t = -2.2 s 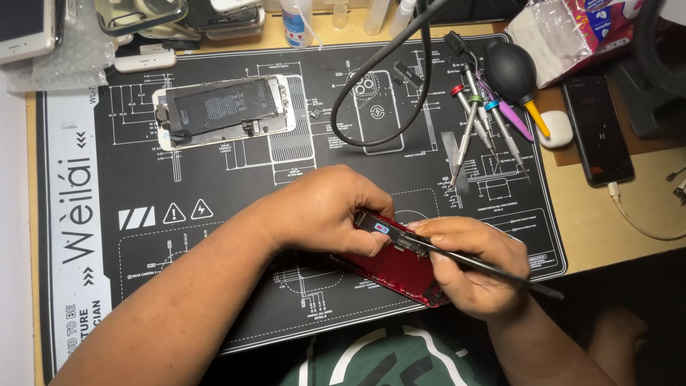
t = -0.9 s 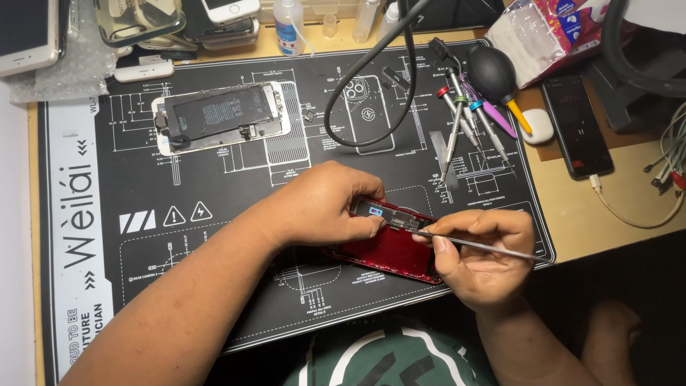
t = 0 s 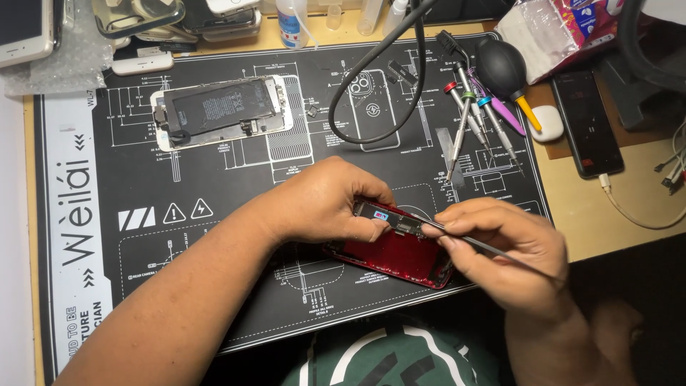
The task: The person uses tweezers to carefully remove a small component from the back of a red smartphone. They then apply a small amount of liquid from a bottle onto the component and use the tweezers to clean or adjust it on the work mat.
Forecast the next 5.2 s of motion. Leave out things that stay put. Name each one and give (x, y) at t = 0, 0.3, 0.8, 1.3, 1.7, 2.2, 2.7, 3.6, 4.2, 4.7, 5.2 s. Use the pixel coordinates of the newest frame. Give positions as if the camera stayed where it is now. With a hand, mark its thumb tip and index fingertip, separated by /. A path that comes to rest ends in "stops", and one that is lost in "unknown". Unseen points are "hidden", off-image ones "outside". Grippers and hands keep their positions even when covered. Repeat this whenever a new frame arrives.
black tweezers: (485, 247) (486, 207) (458, 229) (471, 246) (470, 248) (468, 252) (467, 245) (456, 234) (457, 237) (470, 231) (463, 252)
right hand: (445, 244)/(449, 233) (449, 223)/(446, 216) (435, 231)/(432, 225) (432, 237)/(427, 231) (430, 238)/(427, 232) (430, 240)/(428, 235) (427, 236)/(426, 231) (421, 228)/(423, 231) (422, 231)/(424, 232) (436, 230)/(443, 225) (423, 236)/(428, 235)

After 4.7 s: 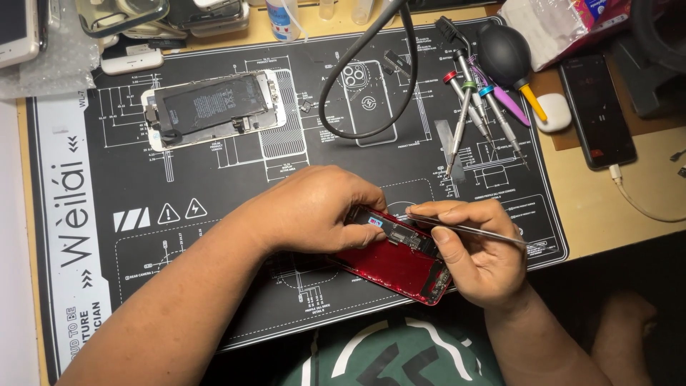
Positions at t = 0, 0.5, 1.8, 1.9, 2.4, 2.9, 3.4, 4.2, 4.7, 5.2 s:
red smartphone housing: (390, 254) (385, 254) (382, 234) (384, 233) (391, 221) (380, 208) stops
black tweezers: (467, 229) (460, 251) (427, 73) (426, 77) (460, 79) (483, 101) (454, 162) (439, 170) (436, 174) (454, 163)
narrow logic board with blue sticker: (389, 228) (386, 228) (374, 205) (376, 206) (376, 196) (370, 184) stops
left hand: (377, 229)/(378, 217) (374, 231)/(378, 218) (362, 213)/(372, 205) (363, 212)/(371, 204) (373, 203)/(378, 198) (360, 192)/(367, 186) (365, 191)/(367, 188) (363, 193)/(367, 189) stops
right hand: (433, 228)/(440, 223) (419, 235)/(424, 233) (405, 91)/(406, 86) (402, 94)/(400, 89) (436, 87)/(428, 80) (443, 103)/(439, 98) (424, 182)/(408, 177) (415, 185)/(402, 180) (411, 188)/(400, 185) (421, 181)/(407, 173)

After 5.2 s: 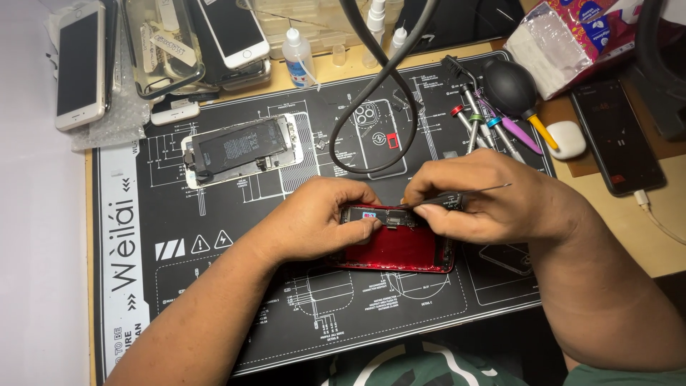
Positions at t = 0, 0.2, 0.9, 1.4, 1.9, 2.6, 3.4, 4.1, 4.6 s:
red smartphone housing: (390, 239) (390, 241) (406, 254) stops
black tweezers: (454, 195) (470, 179) (449, 283) (439, 272) (437, 274) (428, 280) (427, 279) (439, 274) (436, 274)
narrow logic board with blue sticker: (379, 218) (380, 218) (393, 234) (389, 236) stops
left hand: (373, 225)/(376, 220) (372, 227)/(378, 219) (391, 245)/(379, 225) (380, 244)/(369, 232) stops
right hand: (424, 213)/(411, 205) (427, 194)/(422, 192) (425, 255)/(423, 247) (414, 254)/(411, 248) (415, 253)/(411, 252) (410, 252)/(404, 251) (411, 253)/(404, 250) (417, 252)/(412, 246) (414, 250)/(410, 248)

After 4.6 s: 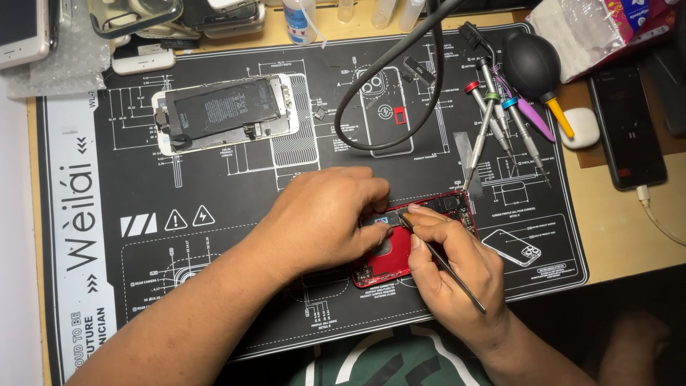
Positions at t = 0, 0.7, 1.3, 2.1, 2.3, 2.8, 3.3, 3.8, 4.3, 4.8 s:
black tweezers: (443, 264) (445, 262) (448, 259) (539, 260) (511, 263) (508, 255) (458, 223) (455, 221) (457, 217) (427, 258)
narrow logic board with blue sticker: (390, 219) (390, 220) (390, 220) (395, 210) (396, 207) (411, 219) (409, 206) (394, 204) (395, 205) (391, 201)
left hand: (381, 227)/(370, 214) (380, 227)/(369, 214) (381, 228)/(369, 213) (374, 216)/(360, 213) (385, 222)/(365, 203) (392, 230)/(383, 209) (390, 213)/(379, 204) (358, 179)/(382, 176) (376, 206)/(380, 193) (383, 212)/(362, 194)
right hand: (421, 237)/(417, 234) (421, 236)/(411, 231) (425, 235)/(419, 231) (512, 235)/(511, 227) (478, 241)/(477, 228) (463, 238)/(462, 218) (421, 219)/(419, 193) (421, 216)/(421, 211) (419, 214)/(422, 205) (391, 252)/(409, 265)

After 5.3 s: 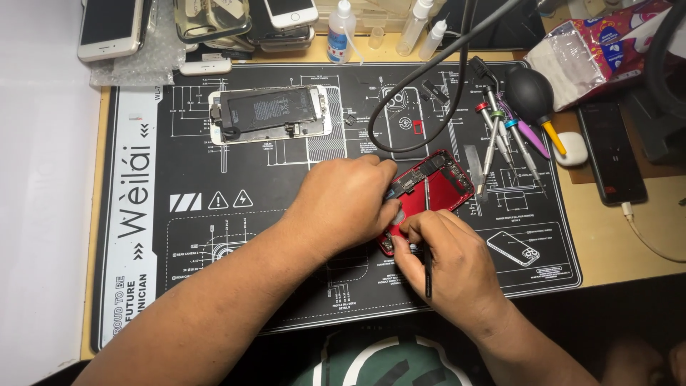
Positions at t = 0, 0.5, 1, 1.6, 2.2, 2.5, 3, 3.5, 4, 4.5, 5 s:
red smartphone housing: (420, 202) (420, 198) (421, 199) (421, 200) (422, 200) (423, 200) (421, 201) (420, 202) (419, 203) (415, 204) (392, 213)
black tweezers: (428, 238) (408, 239) (403, 238) (412, 238) (402, 240) (409, 238) (457, 244) (490, 243) (465, 239) (444, 237) hidden
narrow logic board with blue sticker: (399, 187) (398, 187) (398, 187) (399, 187) (399, 187) (400, 187) (409, 183) (409, 186) (384, 168) (385, 128) (391, 131)
left hand: (394, 200)/(377, 187) (393, 196)/(373, 186) (390, 198)/(373, 187) (395, 200)/(372, 186) (391, 199)/(372, 187) (394, 199)/(376, 187) (383, 194)/(386, 190) (387, 197)/(383, 199) (376, 177)/(390, 165) (392, 127)/(388, 129) (377, 141)/(388, 139)
right hand: (401, 236)/(411, 243) (391, 231)/(406, 249) (395, 231)/(407, 250) (395, 236)/(408, 245) (400, 233)/(404, 254) (403, 231)/(406, 249) (419, 243)/(443, 256) (451, 234)/(470, 245) (437, 244)/(446, 240) (432, 245)/(422, 237) (397, 257)/(398, 257)

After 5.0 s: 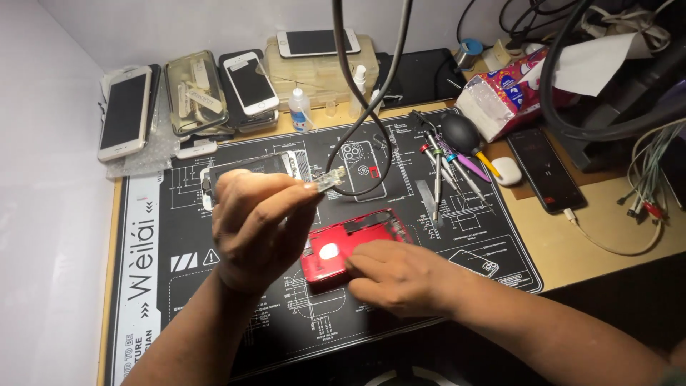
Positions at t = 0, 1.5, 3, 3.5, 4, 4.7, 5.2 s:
red smartphone housing: (357, 247) (252, 244) stops
black tweezers: hidden (448, 271) (442, 283) (426, 287) (421, 308) (412, 338) (311, 361)
narrow logic board with blue sticker: (322, 183) (367, 269) (381, 289) (343, 290) (339, 292) (327, 305) (256, 348)
left hand: (315, 192)/(318, 189) (358, 284)/(343, 261) (368, 301)/(358, 290) (339, 295)/(332, 273) (339, 296)/(339, 294) (329, 306)/(319, 321) (260, 345)/(253, 370)
right hand: (361, 283)/(366, 284) (423, 281)/(425, 277) (415, 287)/(420, 286) (441, 307)/(412, 268) (394, 305)/(388, 287) (376, 329)/(376, 323) (295, 371)/(291, 359)

